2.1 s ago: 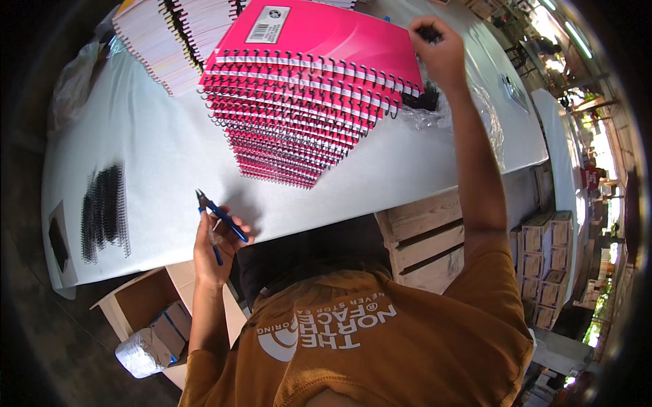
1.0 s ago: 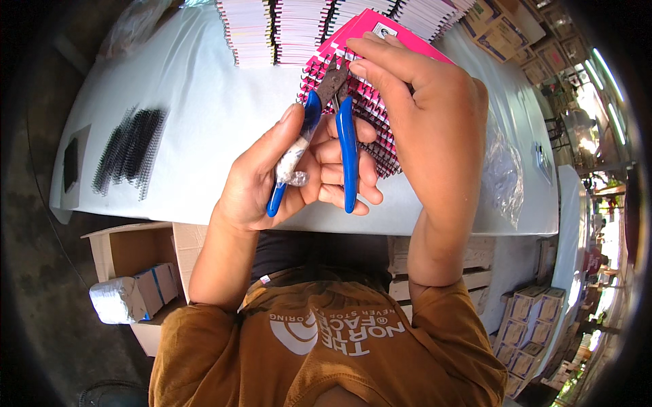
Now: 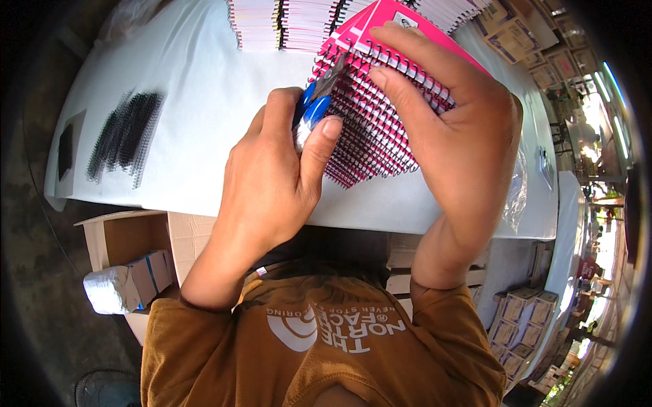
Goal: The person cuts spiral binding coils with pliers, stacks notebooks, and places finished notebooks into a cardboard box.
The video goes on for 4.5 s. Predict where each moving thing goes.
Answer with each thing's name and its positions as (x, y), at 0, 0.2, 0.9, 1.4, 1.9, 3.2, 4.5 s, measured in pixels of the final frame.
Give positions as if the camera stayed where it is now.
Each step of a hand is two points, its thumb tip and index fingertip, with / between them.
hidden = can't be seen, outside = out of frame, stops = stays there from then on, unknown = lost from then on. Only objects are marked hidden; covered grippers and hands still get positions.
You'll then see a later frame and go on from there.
blue-handled cutting pliers: (317, 100) (305, 130) (306, 121) (309, 130) (301, 140) (292, 146) (294, 145)
left hand: (333, 122)/(309, 111) (249, 100)/(357, 133) (266, 100)/(332, 139) (290, 112)/(327, 144) (265, 117)/(337, 138) (265, 120)/(334, 144) (265, 127)/(321, 156)
right hand: (385, 81)/(384, 39) (370, 71)/(379, 23) (365, 93)/(381, 47) (361, 92)/(377, 45) (358, 90)/(377, 42) (373, 93)/(401, 43) (395, 100)/(434, 52)

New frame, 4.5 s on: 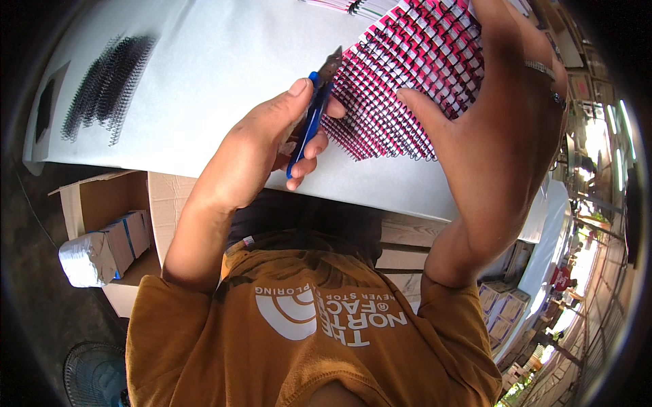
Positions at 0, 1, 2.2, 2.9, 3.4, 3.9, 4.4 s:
blue-handled cutting pliers: (317, 104) (317, 111) (307, 101) (297, 121) (292, 122) (293, 125) (293, 128)
left hand: (284, 76)/(346, 121) (295, 85)/(339, 120) (318, 106)/(304, 103) (275, 93)/(333, 122) (274, 89)/(329, 121) (275, 98)/(326, 127) (278, 102)/(319, 131)
right hand: (470, 82)/(523, 50) (489, 92)/(542, 69) (503, 103)/(564, 87) (524, 107)/(578, 97) (526, 118)/(583, 114) (528, 122)/(586, 121) (528, 135)/(590, 135)

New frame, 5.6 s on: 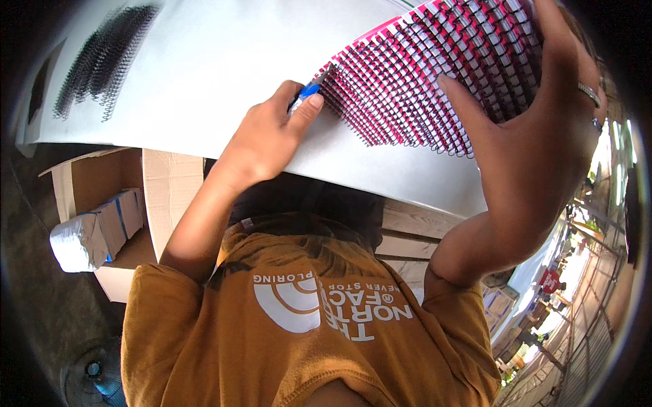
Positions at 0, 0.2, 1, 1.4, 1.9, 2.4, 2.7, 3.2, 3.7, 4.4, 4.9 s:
blue-handled cutting pliers: (311, 90) (300, 106) (299, 112) (299, 97) (281, 116) (283, 116) (300, 93) (297, 93) (280, 117) (208, 52) (133, 45)
stack of pink spiral notebooks: (428, 73) (428, 73) (428, 73) (428, 73) (428, 73) (428, 73) (428, 73) (428, 73) (428, 73) (428, 73) (453, 69)
left hand: (314, 95)/(302, 105) (292, 75)/(332, 109) (295, 90)/(309, 120) (308, 104)/(278, 109) (273, 90)/(312, 118) (275, 91)/(314, 117) (301, 101)/(284, 119) (301, 104)/(273, 108) (275, 90)/(307, 124) (212, 67)/(190, 45) (205, 46)/(194, 21)
right hand: (565, 169)/(617, 190) (566, 172)/(617, 192) (562, 188)/(606, 211) (557, 201)/(598, 223) (540, 234)/(588, 258) (351, 140)/(403, 104) (352, 139)/(400, 106) (352, 139)/(400, 106) (352, 139)/(400, 106) (366, 144)/(390, 121) (404, 108)/(425, 82)

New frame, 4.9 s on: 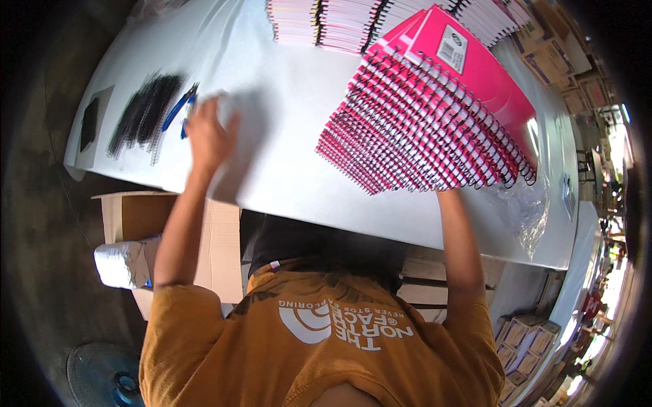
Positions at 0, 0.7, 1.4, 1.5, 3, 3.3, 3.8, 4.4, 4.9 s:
stack of pink spiral notebooks: (428, 112) (306, 45) (207, 8) (210, 8) outside outside outside outside outside
left hand: (233, 117)/(222, 96) (301, 165)/(259, 126) (227, 75)/(225, 66) (228, 72)/(225, 63) (252, 45)/(252, 34) (255, 42)/(254, 33) (240, 14)/(206, 7) (220, 4)/(193, 12) outside
right hand: (410, 157)/(425, 129) (318, 147)/(326, 117) (242, 71)/(257, 65) (242, 68)/(257, 62) (249, 72)/(260, 48) (249, 67)/(262, 46) (256, 73)/(268, 47) (262, 67)/(282, 39) (257, 64)/(274, 38)

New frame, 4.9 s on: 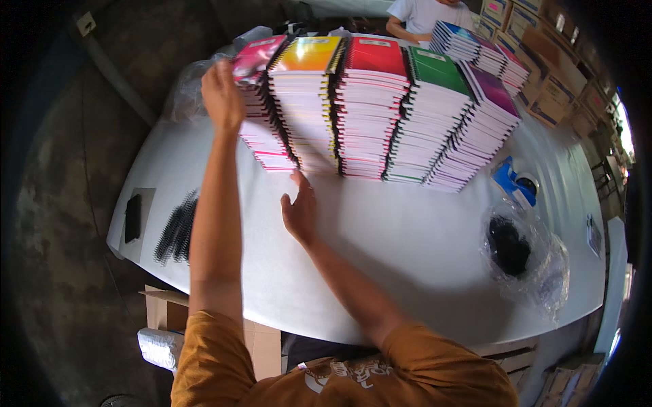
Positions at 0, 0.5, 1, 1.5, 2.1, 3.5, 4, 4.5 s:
stack of pink spiral notebooks: (261, 107) (247, 107) (245, 112) (249, 113) (268, 129) stops
white wrapped package: (160, 348) (160, 348) (160, 348) (160, 348) (160, 348) (160, 351) (164, 333) (139, 218)
left hand: (223, 64)/(215, 61) (235, 125)/(257, 121) (238, 129)/(258, 126) (245, 129)/(263, 127) (298, 216)/(276, 199) (160, 361)/(170, 355) (177, 345)/(176, 341) (186, 340)/(170, 340)
right hand: (286, 198)/(297, 171) (471, 181)/(468, 172) (481, 184)/(466, 168) (483, 186)/(478, 176) (460, 175)/(477, 168) (187, 346)/(187, 324) (157, 340)/(157, 328) (135, 207)/(142, 205)

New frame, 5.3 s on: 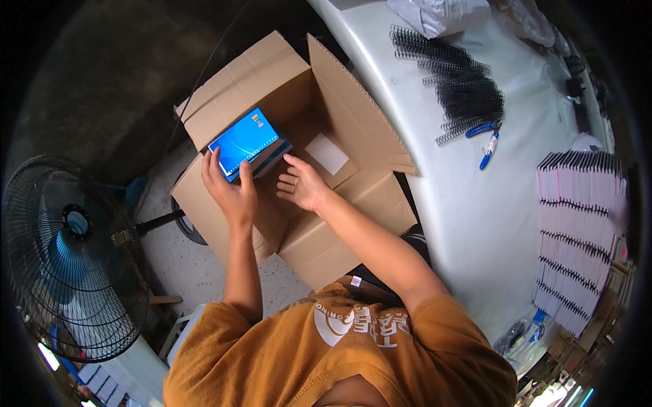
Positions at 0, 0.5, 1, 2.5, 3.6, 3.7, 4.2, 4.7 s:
stack of small blue notepads: (248, 146) (245, 145) (241, 142) (547, 242) (545, 233) stops
stack of small blue notepads: (273, 162) (273, 162) (273, 162) (273, 162) (268, 154) (266, 154) (261, 151) (260, 151)
left hand: (243, 161)/(217, 150) (220, 148)/(196, 148) (215, 150)/(197, 146) (214, 148)/(188, 149) (229, 160)/(203, 155) (230, 160)/(204, 155) (234, 159)/(206, 153) unknown
right hand: (286, 155)/(289, 169) (245, 141)/(244, 140) (257, 141)/(258, 144) (554, 249)/(546, 233) (260, 151)/(268, 152) (257, 149)/(265, 150) (261, 142)/(261, 142) (259, 147)/(261, 144)

